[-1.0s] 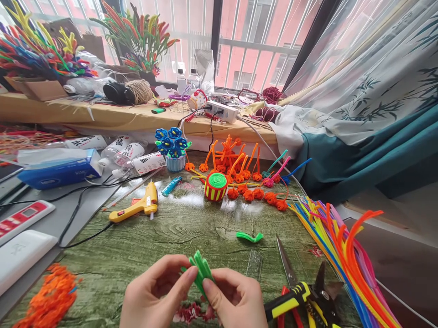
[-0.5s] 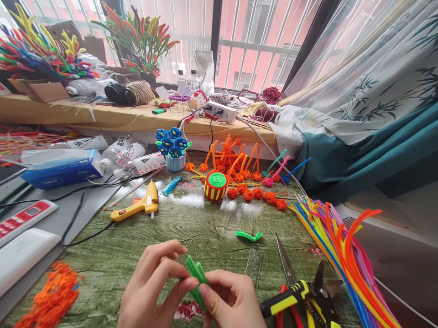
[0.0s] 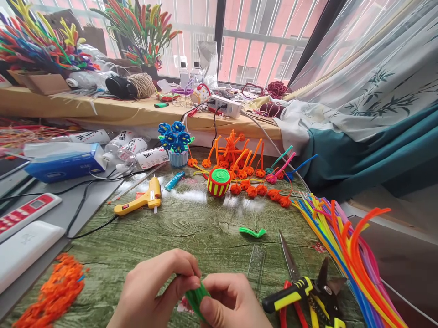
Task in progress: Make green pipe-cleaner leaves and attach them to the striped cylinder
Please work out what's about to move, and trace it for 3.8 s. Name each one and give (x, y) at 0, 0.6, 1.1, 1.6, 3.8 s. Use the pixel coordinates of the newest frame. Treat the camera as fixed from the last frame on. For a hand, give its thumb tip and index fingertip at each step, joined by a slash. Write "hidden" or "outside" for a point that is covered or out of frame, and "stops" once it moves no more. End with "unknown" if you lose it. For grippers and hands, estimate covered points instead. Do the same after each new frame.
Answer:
folded green pipe-cleaner leaf bundle: (196, 297) (217, 265) (220, 263) (210, 266) (207, 262)
left hand: (196, 268)/(194, 290) (188, 270)/(193, 280) unknown
right hand: (201, 311)/(191, 299) (210, 272)/(197, 275) (215, 267)/(207, 275) (219, 259)/(205, 275) (207, 268)/(196, 284)

